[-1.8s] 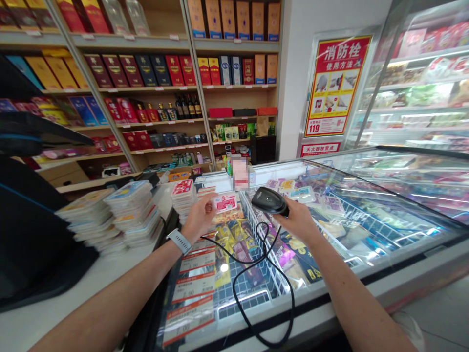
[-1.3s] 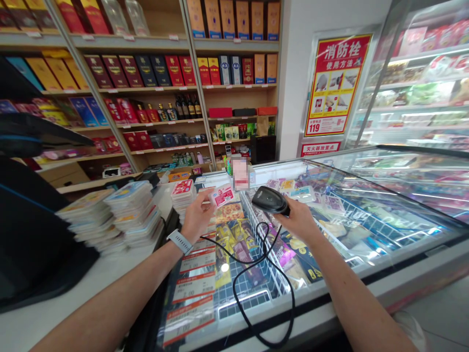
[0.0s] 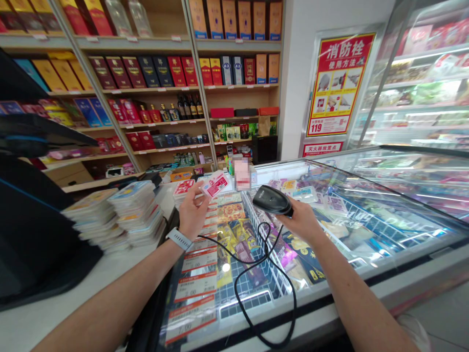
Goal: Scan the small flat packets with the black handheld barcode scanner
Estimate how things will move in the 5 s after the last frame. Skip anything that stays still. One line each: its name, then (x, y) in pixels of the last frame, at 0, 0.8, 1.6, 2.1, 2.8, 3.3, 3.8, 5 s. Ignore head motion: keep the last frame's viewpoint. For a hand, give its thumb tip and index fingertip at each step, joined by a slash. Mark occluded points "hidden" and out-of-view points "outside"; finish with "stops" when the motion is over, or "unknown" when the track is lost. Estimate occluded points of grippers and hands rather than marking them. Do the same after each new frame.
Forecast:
red and white flat packet: (216, 186) (216, 185) (229, 178) (224, 178) (223, 178) (224, 177) (224, 178) (209, 185)
left hand: (211, 198)/(203, 182) (210, 198)/(203, 183) (224, 189)/(219, 175) (220, 190)/(214, 176) (219, 190)/(213, 176) (219, 190)/(213, 176) (219, 190)/(213, 175) (201, 194)/(195, 178)

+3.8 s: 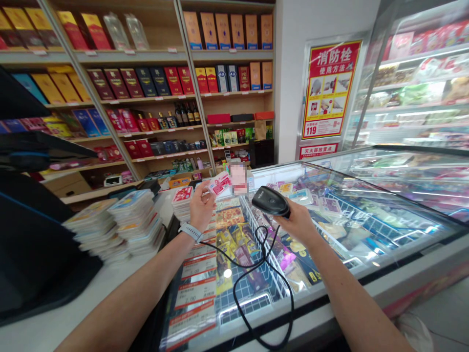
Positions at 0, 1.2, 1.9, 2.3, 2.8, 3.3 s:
red and white flat packet: (221, 184) (206, 192) (84, 210) (129, 195) (130, 193) (134, 193)
left hand: (216, 196)/(210, 182) (198, 201)/(193, 185) (80, 228)/(73, 206) (114, 206)/(123, 192) (117, 211)/(126, 197) (128, 216)/(129, 194)

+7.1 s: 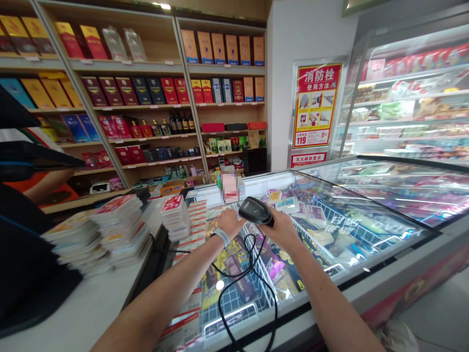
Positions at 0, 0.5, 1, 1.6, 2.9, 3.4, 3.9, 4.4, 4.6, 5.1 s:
purple and white flat packet: hidden (237, 215) (231, 226) (227, 223) (220, 218) (212, 224) (214, 224) stops
left hand: (246, 218)/(239, 218) (241, 222)/(238, 208) (221, 231)/(227, 217) (219, 233)/(224, 217) (211, 227)/(215, 212) (209, 221)/(213, 212) (212, 231)/(212, 227) (210, 227)/(214, 224) (211, 232)/(215, 222) (213, 228)/(213, 226)

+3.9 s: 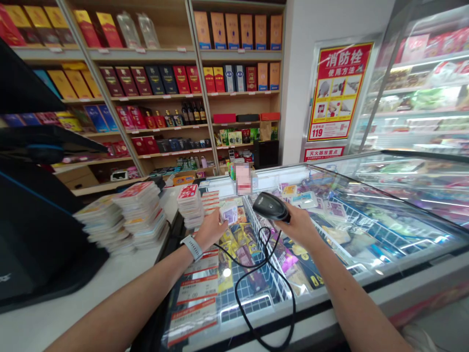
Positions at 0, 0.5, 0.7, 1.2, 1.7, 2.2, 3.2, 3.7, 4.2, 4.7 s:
purple and white flat packet: (229, 214) (230, 213) (230, 215) (233, 214) (227, 214) (234, 214) (228, 203) (225, 197) stops

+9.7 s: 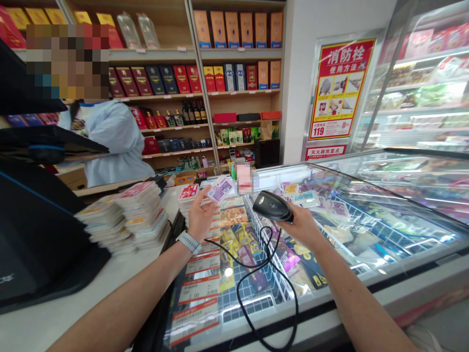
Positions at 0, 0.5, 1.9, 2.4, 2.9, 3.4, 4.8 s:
purple and white flat packet: (221, 190) (221, 189) (224, 190) (182, 174) (96, 195) (103, 196) (100, 197)
left hand: (219, 203)/(211, 187) (219, 203)/(211, 187) (221, 203)/(214, 187) (172, 189)/(166, 172) (74, 203)/(81, 185) (87, 212)/(103, 195) unknown
right hand: (277, 219)/(274, 210) (277, 220)/(273, 209) (280, 217)/(276, 207) (278, 217)/(275, 207) (277, 218)/(273, 206) (277, 219)/(274, 208) (284, 212)/(281, 203)

